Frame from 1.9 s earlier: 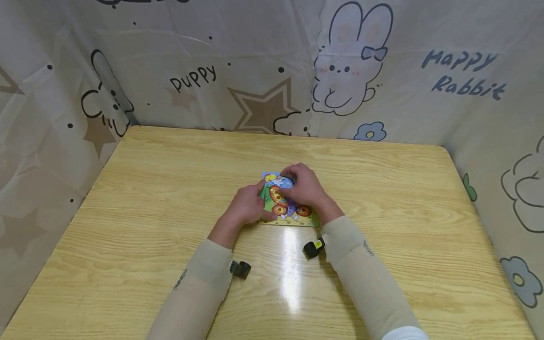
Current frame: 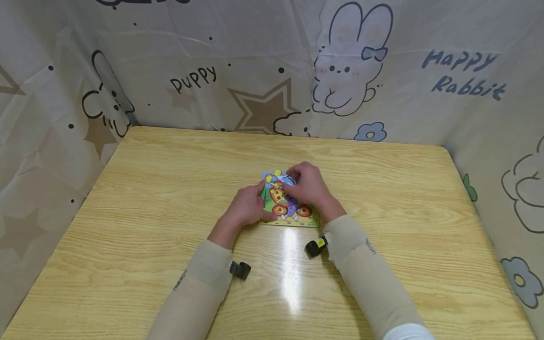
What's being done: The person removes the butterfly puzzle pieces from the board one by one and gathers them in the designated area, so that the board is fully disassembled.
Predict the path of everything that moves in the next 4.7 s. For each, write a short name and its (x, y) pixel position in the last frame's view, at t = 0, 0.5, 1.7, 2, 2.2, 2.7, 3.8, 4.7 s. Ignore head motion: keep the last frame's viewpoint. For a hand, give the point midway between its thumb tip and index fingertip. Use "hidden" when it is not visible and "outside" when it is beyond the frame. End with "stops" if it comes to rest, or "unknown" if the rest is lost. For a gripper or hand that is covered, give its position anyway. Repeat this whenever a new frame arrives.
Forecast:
puzzle piece with yellow sun: (280, 178) (281, 175) (289, 171) (293, 169) (297, 170) (313, 169) (341, 173) (341, 177)
right hand: (284, 180) (284, 177) (290, 174) (296, 174) (300, 173) (316, 174) (344, 175) (343, 178)

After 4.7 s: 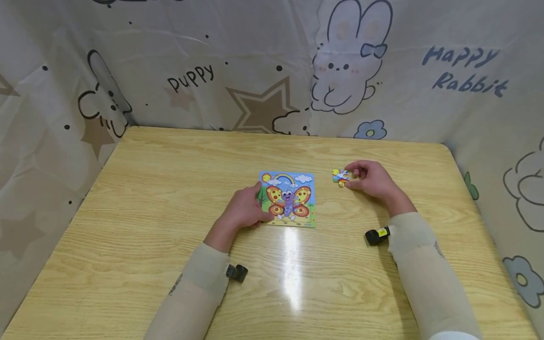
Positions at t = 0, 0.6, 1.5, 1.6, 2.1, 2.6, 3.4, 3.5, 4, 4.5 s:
right hand: (343, 177) (342, 177) (337, 171) (334, 172) (316, 175) (297, 179) (283, 180) (281, 181) (283, 181) (279, 186)

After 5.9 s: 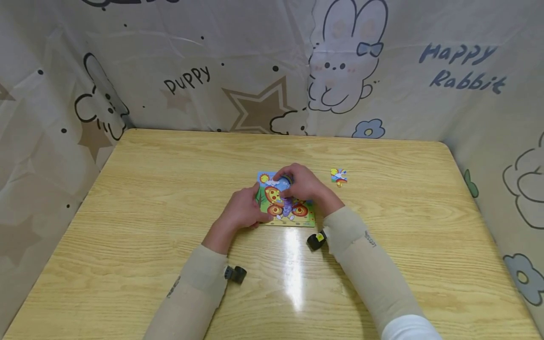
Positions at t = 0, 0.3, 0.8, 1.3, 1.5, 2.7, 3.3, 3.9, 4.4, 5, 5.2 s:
puzzle piece with rainbow: (283, 182) (283, 182) (283, 183) (284, 181) (285, 182) (283, 182) (285, 182) (292, 183) (304, 182) (318, 182) (324, 182)
right hand: (277, 187) (277, 188) (277, 188) (283, 182) (287, 183) (288, 186) (290, 184) (298, 184) (309, 184) (323, 184) (328, 184)

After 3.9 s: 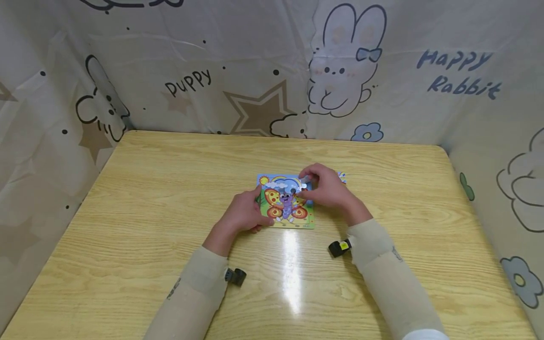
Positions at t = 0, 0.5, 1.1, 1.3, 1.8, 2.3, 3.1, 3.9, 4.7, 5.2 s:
puzzle piece with rainbow: (292, 185) (304, 184) (317, 185) (323, 184) (335, 183) (346, 182) (357, 178) stops
right hand: (298, 186) (309, 186) (322, 186) (327, 186) (340, 185) (350, 183) (360, 179) (362, 180) (359, 177) (349, 176)

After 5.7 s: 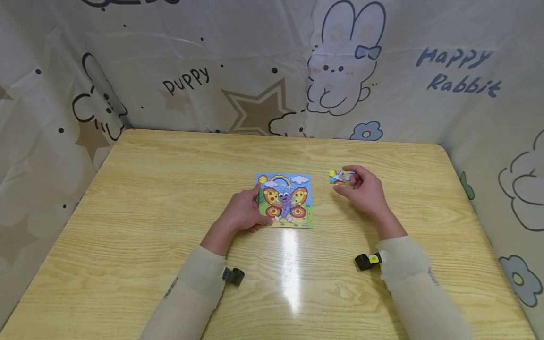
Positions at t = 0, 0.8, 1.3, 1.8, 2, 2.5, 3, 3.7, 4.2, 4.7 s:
right hand: (336, 178) (311, 182) (300, 183) (300, 186) (299, 187) (299, 188) (300, 188) stops

